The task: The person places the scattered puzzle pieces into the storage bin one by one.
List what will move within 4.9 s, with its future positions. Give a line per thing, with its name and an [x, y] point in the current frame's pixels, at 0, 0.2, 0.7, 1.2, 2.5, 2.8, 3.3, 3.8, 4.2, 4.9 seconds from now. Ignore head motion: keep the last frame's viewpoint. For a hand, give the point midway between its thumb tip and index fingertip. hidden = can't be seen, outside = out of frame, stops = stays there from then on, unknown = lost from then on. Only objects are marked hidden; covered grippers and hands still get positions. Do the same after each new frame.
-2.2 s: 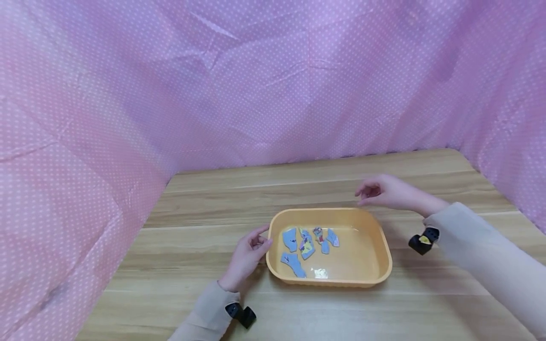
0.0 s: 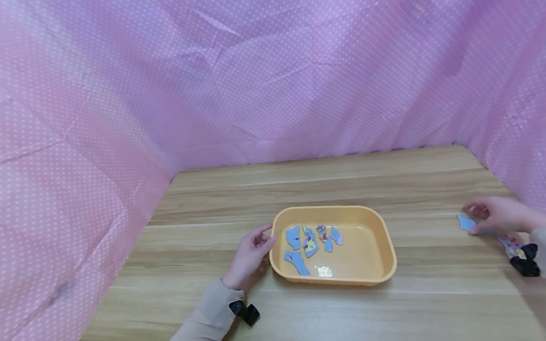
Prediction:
plain light blue puzzle piece: [470, 224] [470, 224] [470, 225] [471, 224] [453, 229] [442, 226] [408, 221] [364, 212] [339, 207] [326, 212]
right hand: [471, 222] [471, 225] [469, 227] [468, 227] [442, 226] [432, 223] [401, 216] [358, 206] [335, 201] [324, 206]

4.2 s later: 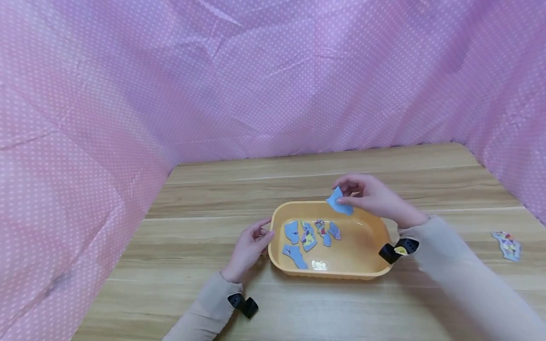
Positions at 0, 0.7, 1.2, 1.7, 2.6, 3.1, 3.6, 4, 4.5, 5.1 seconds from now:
plain light blue puzzle piece: [340, 203] [326, 207] [316, 226] [315, 236] [321, 257] stops
right hand: [336, 197] [324, 201] [310, 220] [308, 234] [313, 257] [310, 261] [310, 262] [311, 262] [309, 258] [306, 230]

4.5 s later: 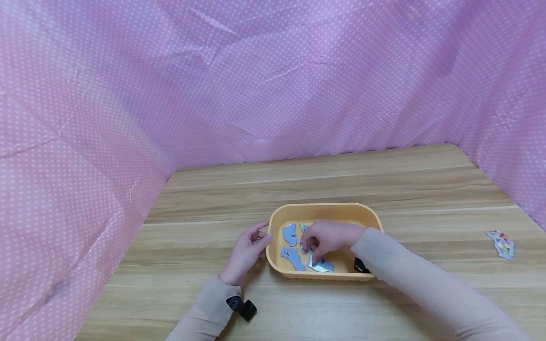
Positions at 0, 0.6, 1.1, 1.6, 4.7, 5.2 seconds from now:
right hand: [307, 260] [303, 232] [316, 212] [351, 206] unknown

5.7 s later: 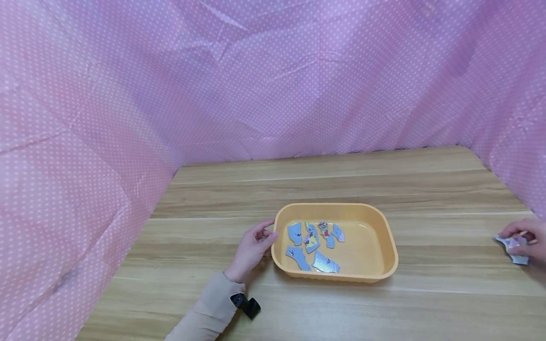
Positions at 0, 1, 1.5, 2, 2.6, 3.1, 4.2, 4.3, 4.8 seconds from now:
colorful cartoon puzzle piece: [514, 247] [458, 238] [414, 232] [373, 210] [332, 208] [326, 221] [347, 253] [348, 255] [349, 257]
right hand: [506, 249] [453, 235] [409, 226] [371, 204] [329, 202] [321, 216] [339, 251] [339, 253] [343, 253]

